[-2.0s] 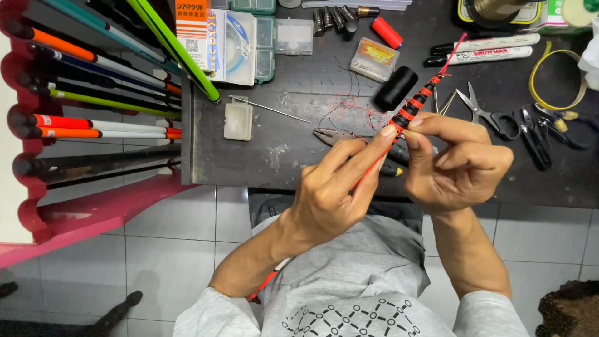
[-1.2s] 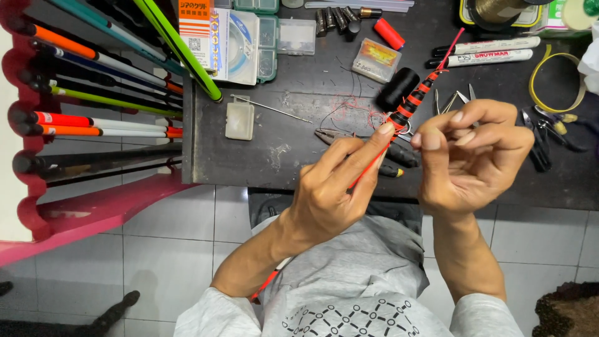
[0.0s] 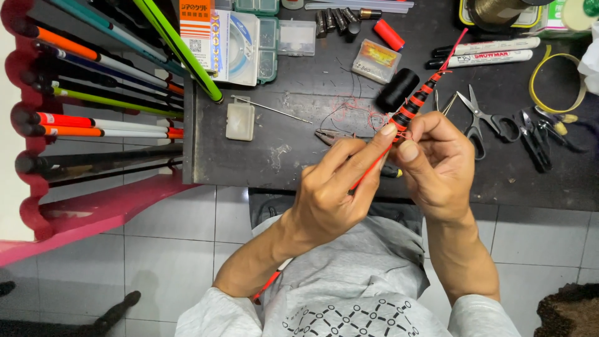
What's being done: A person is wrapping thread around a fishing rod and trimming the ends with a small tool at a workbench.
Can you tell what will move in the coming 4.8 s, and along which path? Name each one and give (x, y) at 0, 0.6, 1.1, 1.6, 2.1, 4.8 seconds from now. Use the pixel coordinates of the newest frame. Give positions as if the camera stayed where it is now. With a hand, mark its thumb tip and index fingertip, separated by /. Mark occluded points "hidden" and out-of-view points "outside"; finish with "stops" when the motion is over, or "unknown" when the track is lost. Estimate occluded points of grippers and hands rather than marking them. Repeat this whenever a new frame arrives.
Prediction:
orange and white telescopic fishing rod: (359, 182) (372, 176) (389, 173) (398, 176) (363, 139) (342, 154)
loose length of red thread: (403, 137) (433, 138) (465, 165) (446, 131) (385, 196) (513, 100)
left hand: (376, 152)/(386, 132) (392, 151)/(403, 126) (400, 153)/(419, 126) (402, 157)/(428, 128) (372, 112)/(382, 80) (355, 127)/(356, 97)
right hand: (404, 147)/(412, 145) (481, 151)/(390, 109) (479, 192)/(419, 177) (492, 158)/(446, 182) (421, 184)/(412, 218) (346, 143)/(347, 149)

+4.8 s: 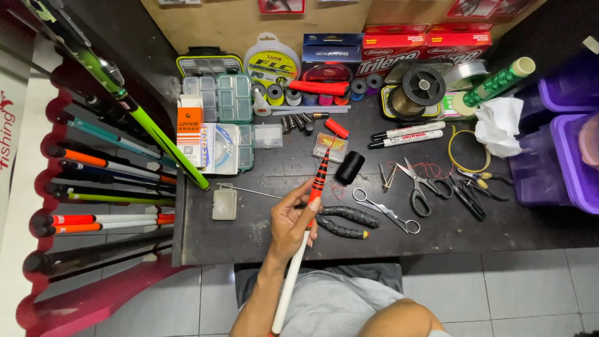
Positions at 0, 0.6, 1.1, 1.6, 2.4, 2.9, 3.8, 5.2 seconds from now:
orange and white telescopic fishing rod: (309, 225) (308, 224) (308, 226) (310, 228) (320, 245) (326, 245) (336, 251) (335, 256)
small silver scissors: (386, 211) (386, 211) (386, 211) (381, 210) (433, 204) (407, 219) (419, 235) (418, 251)
left hand: (316, 202)/(314, 179) (315, 203)/(313, 179) (314, 203)/(313, 180) (314, 205)/(317, 184) (343, 212)/(343, 184) (353, 226)/(349, 193) (368, 233)/(364, 213) (367, 239)/(362, 219)
right hand: (315, 215)/(318, 219) outside (377, 216)/(381, 207) (377, 215)/(388, 209) (433, 212)/(436, 210) (375, 201)/(384, 201) (380, 213)/(390, 212) (391, 215)/(387, 221)

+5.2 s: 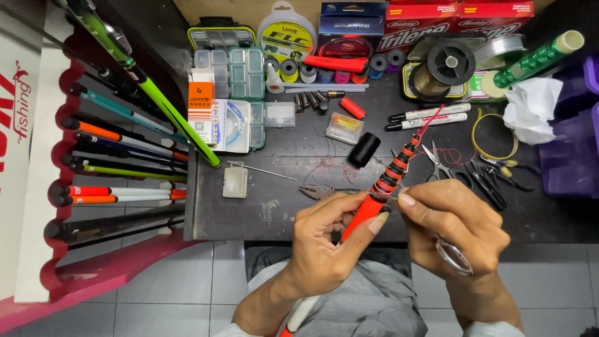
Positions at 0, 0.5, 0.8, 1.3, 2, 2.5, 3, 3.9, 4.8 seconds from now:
small silver scissors: (435, 236) (434, 236) (435, 227) (424, 229) (441, 223) (438, 225) (436, 227) (439, 225) (434, 236)
left hand: (380, 221)/(376, 201) (382, 223)/(370, 196) (381, 224)/(375, 198) (379, 216)/(367, 195) (373, 223)/(377, 204) (376, 223)/(377, 200) (382, 216)/(374, 193) (381, 219)/(378, 214) (381, 219)/(384, 204)
right hand: (409, 198)/(404, 204) (406, 199)/(401, 203) (396, 200)/(404, 202) (399, 198)/(392, 195) (398, 199)/(407, 196) (401, 200)/(405, 198) (402, 197)/(404, 198) (403, 202)/(408, 200) (400, 203)/(405, 203)

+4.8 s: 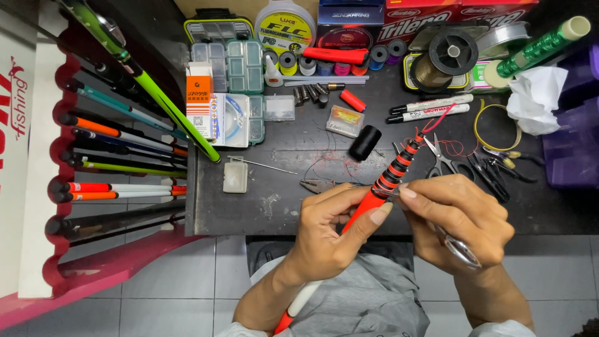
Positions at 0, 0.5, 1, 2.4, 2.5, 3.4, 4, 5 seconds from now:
orange and white telescopic fishing rod: (347, 229) (348, 226) (347, 225) (344, 229) (344, 228) (344, 225) (345, 225) (310, 217)
small silver scissors: (436, 227) (448, 223) (441, 220) (437, 221) (433, 226) (434, 219) (434, 225) (417, 178)
left hand: (382, 211)/(385, 197) (386, 209)/(382, 198) (380, 212)/(383, 198) (376, 212)/(378, 197) (381, 210)/(378, 191) (378, 211)/(377, 197) (384, 211)/(380, 190) (330, 189)/(326, 171)
right hand: (402, 195)/(406, 195) (405, 192)/(411, 193) (404, 195)/(410, 193) (401, 196)/(407, 195) (398, 195)/(404, 196) (397, 194)/(405, 193) (407, 195)/(402, 195) (405, 176)/(415, 169)

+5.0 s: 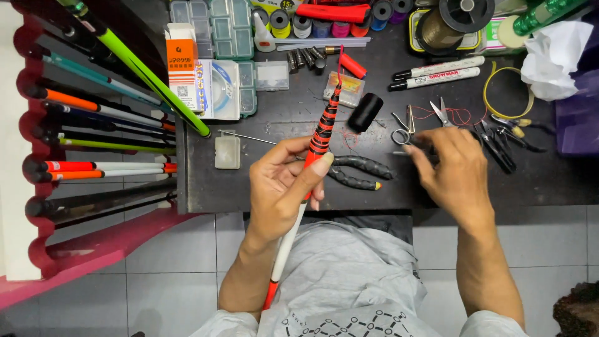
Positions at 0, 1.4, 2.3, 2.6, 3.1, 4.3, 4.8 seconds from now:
orange and white telescopic fishing rod: (305, 194) (317, 196) (309, 190) (309, 189) (309, 191) (313, 209) (307, 199)
small silver scissors: (421, 150) (415, 168) stops
pliers with dark taped handles: (344, 169) (388, 190) (361, 178) (359, 176) (356, 174) (385, 204) (380, 186)
left hand: (327, 164)/(323, 144) (330, 141)/(346, 148) (322, 138)/(338, 136) (323, 137)/(339, 137) (323, 137)/(339, 139) (336, 153)/(358, 165) (319, 139)/(346, 153)
right hand: (408, 148)/(419, 141) (364, 196)/(396, 215) (354, 191)/(375, 212) (354, 188)/(373, 212) (355, 190)/(366, 214) (376, 207)/(403, 224) (368, 189)/(392, 198)

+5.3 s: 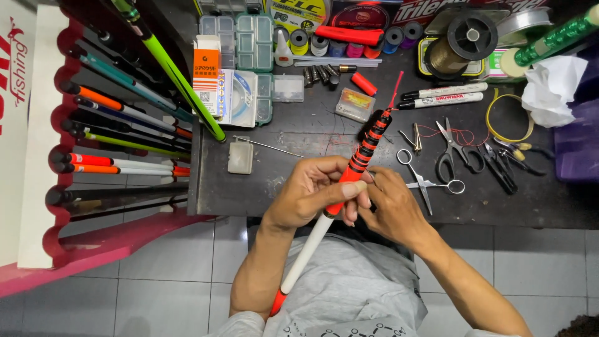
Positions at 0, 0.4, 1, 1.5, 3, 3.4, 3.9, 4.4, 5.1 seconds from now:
orange and white telescopic fishing rod: (333, 208) (343, 204) (338, 201) (327, 199) (360, 214) (360, 212) (360, 212) (365, 206) (357, 212)
small silver scissors: (422, 183) (422, 183) (422, 183) (421, 181) (454, 206) (453, 206) (452, 214) (441, 204) (463, 211)
pliers with dark taped handles: (373, 190) (362, 175) stops
left hand: (359, 186)/(369, 181) (365, 178)/(376, 183) (363, 181)/(369, 195) (356, 172)/(355, 186) (382, 202)/(396, 204) (383, 201)/(395, 201) (394, 204)/(395, 193) (381, 191)/(377, 167) (387, 205)/(392, 191)
right hand: (354, 196)/(363, 195) (365, 188)/(370, 182) (398, 171)/(390, 160) (413, 180)/(421, 172) (417, 177)/(426, 175) (415, 178)/(425, 177) (415, 181)/(418, 178) (419, 173)/(411, 168) (421, 181)/(429, 180)

